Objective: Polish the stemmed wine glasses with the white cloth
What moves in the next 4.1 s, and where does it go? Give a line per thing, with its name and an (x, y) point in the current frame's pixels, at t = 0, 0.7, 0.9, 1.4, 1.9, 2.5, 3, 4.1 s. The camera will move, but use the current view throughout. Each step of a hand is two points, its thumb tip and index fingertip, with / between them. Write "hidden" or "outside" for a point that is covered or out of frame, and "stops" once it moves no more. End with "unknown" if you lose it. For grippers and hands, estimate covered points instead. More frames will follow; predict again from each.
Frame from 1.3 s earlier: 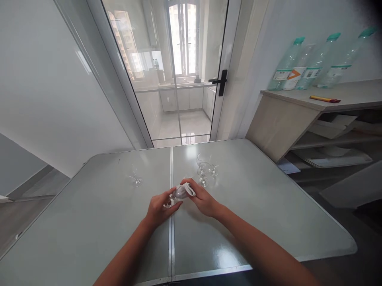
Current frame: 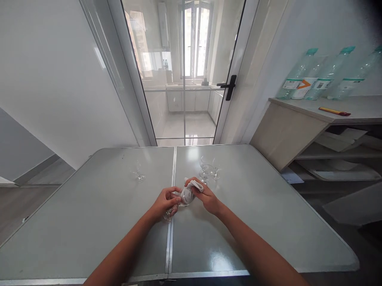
white cloth: (190, 191) (187, 190) (189, 194) (189, 187) (190, 196) (189, 192) (196, 183) (189, 195)
left hand: (182, 199)/(183, 195) (184, 202)/(182, 191) (182, 200)/(183, 198) (187, 203)/(186, 190) (180, 205)/(184, 205) (182, 204)/(179, 194) (182, 206)/(173, 198) (180, 208)/(173, 211)
right hand: (192, 186)/(187, 190) (188, 185)/(185, 188) (189, 191)/(186, 193) (190, 188)/(187, 187) (188, 196)/(186, 197) (190, 187)/(183, 181) (197, 188)/(193, 180) (191, 191)/(190, 195)

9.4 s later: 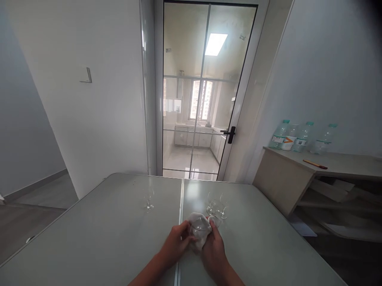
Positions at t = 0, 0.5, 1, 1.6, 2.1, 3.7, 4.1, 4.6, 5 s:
white cloth: (200, 230) (195, 236) (189, 242) (192, 248) (190, 244) (200, 236) (194, 237) (196, 247) (199, 244)
clear stemmed wine glass: (197, 230) (192, 219) (187, 226) (184, 225) (184, 224) (183, 220) (181, 220) (185, 227) (185, 228)
left hand: (194, 237)/(189, 237) (191, 223)/(186, 230) (183, 223)/(185, 210) (183, 220)/(183, 210) (181, 224)/(182, 210) (181, 223)/(181, 207) (183, 229)/(179, 208) (188, 242)/(187, 216) (189, 244)/(187, 216)
right hand: (207, 224)/(201, 222) (193, 234)/(191, 230) (190, 237)/(189, 234) (198, 235)/(194, 240) (191, 237)/(191, 246) (206, 220)/(203, 226) (197, 226)/(197, 226) (194, 234)/(199, 233) (194, 233)/(203, 235)

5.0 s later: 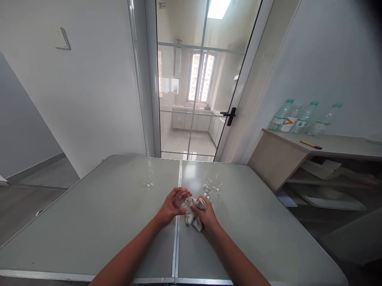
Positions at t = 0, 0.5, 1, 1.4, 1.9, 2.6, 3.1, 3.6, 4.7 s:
white cloth: (195, 214) (199, 208) (188, 224) (188, 218) (197, 217) (225, 209) (221, 205) (220, 205) (197, 202)
clear stemmed wine glass: (182, 201) (179, 195) (185, 202) (188, 204) (201, 202) (227, 195) (223, 191) stops
clear stemmed wine glass: (149, 179) (149, 179) (149, 179) (149, 179) (149, 179) (149, 179) (150, 178) (156, 178) (179, 193)
left hand: (186, 214)/(184, 192) (180, 202)/(178, 184) (188, 209)/(184, 189) (190, 213)/(189, 192) (152, 184)/(150, 183) (155, 183)/(144, 176) (152, 180)/(149, 178) (157, 181)/(156, 179) (178, 199)/(179, 193)
right hand: (190, 205)/(198, 206) (190, 205)/(193, 208) (191, 228)/(178, 215) (193, 223)/(184, 220) (203, 220)/(194, 218) (229, 211)/(218, 204) (226, 209)/(214, 197) (227, 209)/(214, 198) (210, 188)/(204, 187)

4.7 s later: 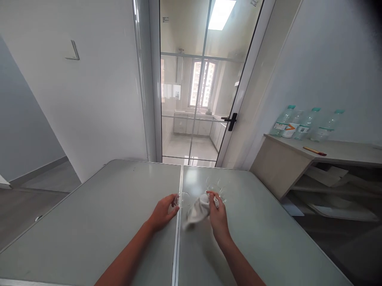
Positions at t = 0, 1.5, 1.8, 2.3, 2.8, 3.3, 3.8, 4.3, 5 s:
white cloth: (198, 210) (195, 205) (192, 205) (196, 208) (195, 204) (197, 207) (194, 203) (195, 207) (191, 204)
clear stemmed wine glass: (180, 201) (187, 209) (185, 208) (188, 210) (187, 207) (187, 213) (186, 207) (186, 212) (185, 208)
left hand: (178, 207)/(180, 200) (186, 214)/(185, 208) (185, 215)/(184, 206) (191, 215)/(189, 215) (188, 215)/(186, 204) (190, 211)/(185, 222) (188, 213)/(186, 207) (189, 210)/(184, 222) (187, 215)/(185, 204)
right hand: (211, 196)/(205, 194) (191, 206)/(188, 202) (192, 202)/(188, 197) (195, 202)/(192, 204) (198, 200)/(193, 198) (196, 202)/(191, 202) (197, 200)/(193, 198) (195, 202)/(190, 198) (194, 198)/(190, 197)

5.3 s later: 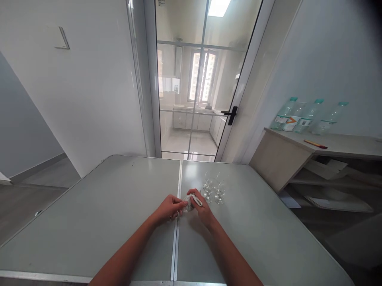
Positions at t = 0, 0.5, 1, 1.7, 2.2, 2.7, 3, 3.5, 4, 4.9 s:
white cloth: (193, 201) (190, 197) (201, 196) (193, 200) (186, 217) (190, 200) (189, 200) (188, 204) (183, 196) (195, 212)
clear stemmed wine glass: (184, 207) (183, 201) (186, 200) (186, 207) (181, 193) (189, 208) (189, 208) (185, 197) (183, 200) (187, 197)
left hand: (187, 202)/(182, 214) (189, 207)/(185, 204) (186, 205)/(181, 199) (185, 210)/(183, 213) (179, 198)/(173, 200) (186, 214)/(182, 213) (185, 215)/(179, 210) (183, 198)/(172, 198) (180, 203)/(179, 202) (186, 202)/(180, 196)
right hand: (191, 196)/(187, 197) (192, 196)/(188, 190) (199, 198)/(207, 183) (193, 196)/(186, 196) (190, 196)/(185, 199) (193, 197)/(195, 199) (199, 195)/(193, 199) (198, 190)/(186, 193) (184, 205)/(176, 198) (201, 189)/(186, 196)

